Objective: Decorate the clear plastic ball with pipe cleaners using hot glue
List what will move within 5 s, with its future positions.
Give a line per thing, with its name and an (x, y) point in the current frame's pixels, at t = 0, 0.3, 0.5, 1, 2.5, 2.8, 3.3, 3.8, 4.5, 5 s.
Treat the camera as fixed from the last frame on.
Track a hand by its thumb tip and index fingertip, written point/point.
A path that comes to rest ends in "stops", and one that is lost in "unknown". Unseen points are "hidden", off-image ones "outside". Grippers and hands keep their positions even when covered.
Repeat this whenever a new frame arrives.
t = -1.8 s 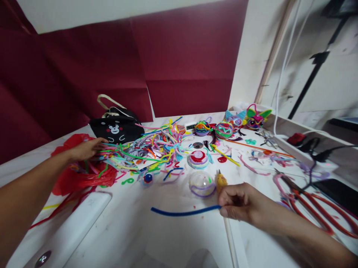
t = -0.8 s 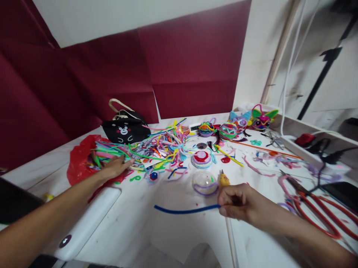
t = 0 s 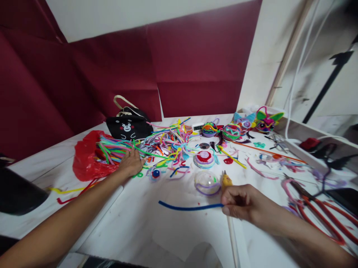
dark blue pipe cleaner: (191, 208) (191, 209) (191, 211) (191, 209) (191, 207) (202, 191) (204, 194) (216, 188) (219, 189) (221, 192)
left hand: (146, 158)/(138, 151) (146, 158)/(139, 152) (141, 154)/(139, 152) (128, 147)/(124, 148) (139, 145)/(136, 150) (209, 176)/(208, 175) (222, 189)/(222, 191) (218, 186)/(212, 193) (218, 186)/(214, 194) (220, 191)/(217, 199)
right hand: (218, 214)/(230, 214) (218, 214)/(230, 214) (218, 214)/(230, 215) (218, 214)/(229, 214) (223, 211)/(229, 211) (222, 198)/(227, 197) (220, 196)/(224, 195) (222, 198)/(226, 198) (226, 194)/(226, 195) (226, 199)/(226, 198)

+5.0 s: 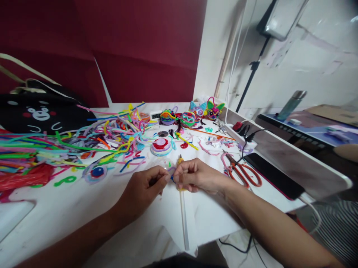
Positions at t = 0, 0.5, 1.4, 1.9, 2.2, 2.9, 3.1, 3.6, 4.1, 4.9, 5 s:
dark blue pipe cleaner: (171, 177) (171, 176) (170, 175) (170, 176) (170, 176) (169, 172) (168, 172) (170, 176) (169, 177) (158, 179) (158, 179)
right hand: (175, 182)/(175, 182) (177, 181)/(176, 181) (174, 182)/(176, 182) (174, 182)/(175, 182) (174, 182)/(175, 183) (172, 174)/(176, 175) (174, 171)/(173, 172) (175, 175)/(173, 177) (171, 178)/(177, 180) (169, 178)/(174, 178) (169, 179)/(174, 179)

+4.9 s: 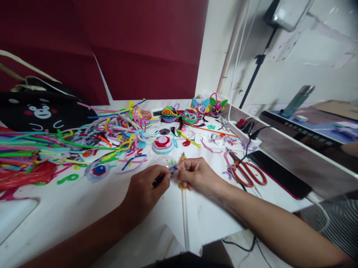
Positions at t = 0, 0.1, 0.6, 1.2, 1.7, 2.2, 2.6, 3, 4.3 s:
dark blue pipe cleaner: (161, 178) (160, 178) (171, 170) (170, 169) (172, 173) (173, 172) (173, 172) (171, 173) (178, 168)
left hand: (168, 175)/(168, 179) (167, 175)/(168, 178) (168, 174)/(169, 178) (168, 173)/(168, 173) (169, 176)/(172, 174) (171, 176)/(173, 172) (171, 175)/(172, 173) (170, 175)/(170, 178) (170, 181)/(175, 184)
right hand: (171, 176)/(176, 177) (172, 178)/(176, 177) (171, 180)/(174, 179) (172, 171)/(176, 174) (173, 170)/(176, 171) (174, 166)/(177, 169) (174, 171)/(177, 171) (173, 173)/(177, 171) (170, 173)/(179, 180)

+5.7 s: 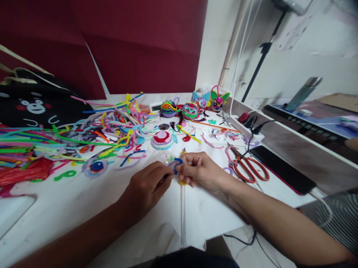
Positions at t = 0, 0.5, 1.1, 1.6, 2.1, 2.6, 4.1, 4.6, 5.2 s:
dark blue pipe cleaner: (174, 173) (174, 170) (172, 167) (172, 168) (171, 167) (173, 172) (172, 168) (173, 167) (167, 164)
left hand: (171, 176)/(174, 177) (171, 174)/(174, 176) (167, 170)/(171, 169) (167, 169)/(170, 169) (168, 169)/(168, 171) (170, 172)/(171, 176) (171, 168)/(170, 172) (173, 169)/(170, 176) (167, 164)/(165, 171)
right hand: (171, 170)/(181, 175) (171, 171)/(178, 175) (173, 167)/(179, 169) (172, 172)/(178, 173) (178, 177)/(179, 169) (179, 171)/(180, 173) (175, 173)/(175, 172) (173, 172)/(175, 172) (176, 172)/(177, 163)

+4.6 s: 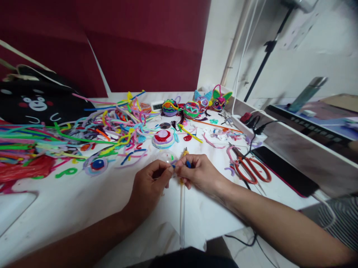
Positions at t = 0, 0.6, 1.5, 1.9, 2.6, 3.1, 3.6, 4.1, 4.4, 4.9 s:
dark blue pipe cleaner: (173, 167) (168, 163) (172, 167) (172, 168) (173, 168) (172, 168) (172, 166) (168, 163) (168, 166) (167, 171)
left hand: (173, 169)/(171, 175) (168, 163)/(166, 170) (171, 169)/(170, 169) (172, 172)/(172, 171) (173, 172)/(173, 174) (172, 172)/(173, 172) (172, 169)/(172, 170) (169, 164)/(167, 164) (169, 166)/(169, 168) (167, 170)/(165, 173)
right hand: (174, 172)/(176, 171) (177, 171)/(178, 162) (176, 172)/(177, 172) (177, 171)/(179, 175) (178, 172)/(179, 176) (177, 171)/(179, 175) (174, 169)/(178, 175) (178, 162)/(182, 165) (178, 164)/(179, 163) (179, 168)/(179, 167)

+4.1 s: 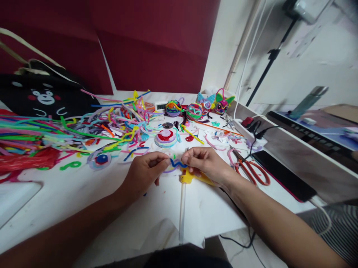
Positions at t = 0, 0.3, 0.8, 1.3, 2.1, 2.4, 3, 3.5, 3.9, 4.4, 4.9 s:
dark blue pipe cleaner: (171, 161) (171, 164) (169, 169) (166, 173) (164, 173) (163, 171) (162, 170) (160, 169) (159, 167) (157, 166) (157, 166)
left hand: (172, 161)/(170, 162) (172, 164)/(171, 166) (169, 168)/(167, 170) (166, 174)/(164, 176) (163, 173)/(160, 175) (160, 172)/(159, 175) (158, 171)/(158, 175) (156, 169)/(155, 174) (158, 170)/(153, 174) (153, 169)/(152, 172) (153, 169)/(153, 173)
right hand: (181, 160)/(185, 163) (181, 162)/(181, 161) (182, 166)/(181, 166) (180, 174)/(175, 168) (179, 169)/(178, 173) (180, 166)/(180, 170) (179, 165)/(177, 168) (178, 165)/(176, 165) (176, 164)/(175, 165) stops

